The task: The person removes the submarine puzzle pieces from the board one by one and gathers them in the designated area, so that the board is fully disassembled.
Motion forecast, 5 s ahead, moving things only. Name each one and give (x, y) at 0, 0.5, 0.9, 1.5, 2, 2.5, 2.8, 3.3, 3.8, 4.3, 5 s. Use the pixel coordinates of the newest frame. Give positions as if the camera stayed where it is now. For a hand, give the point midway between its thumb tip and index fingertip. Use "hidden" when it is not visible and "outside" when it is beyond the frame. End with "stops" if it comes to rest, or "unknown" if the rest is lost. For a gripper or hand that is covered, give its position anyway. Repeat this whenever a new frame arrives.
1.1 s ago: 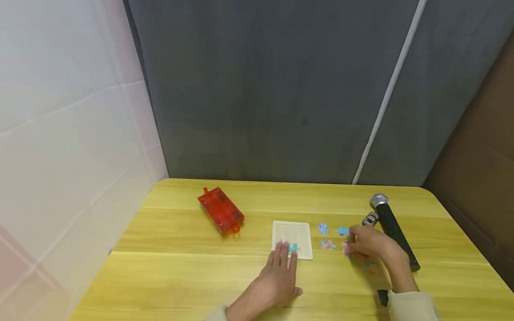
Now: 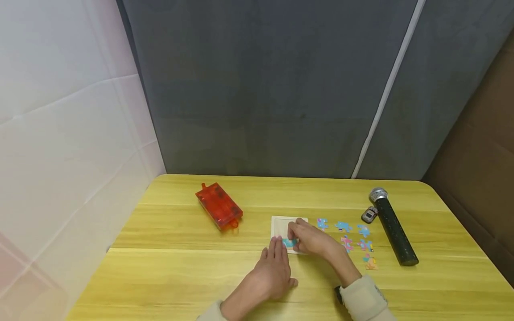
turquoise puzzle piece: (290, 243) (290, 243) (290, 243) (289, 243) (290, 242) (304, 244) (341, 258) (346, 261) (351, 265) stops
right hand: (282, 243) (282, 243) (282, 242) (280, 242) (281, 241) (295, 241) (332, 254) unknown

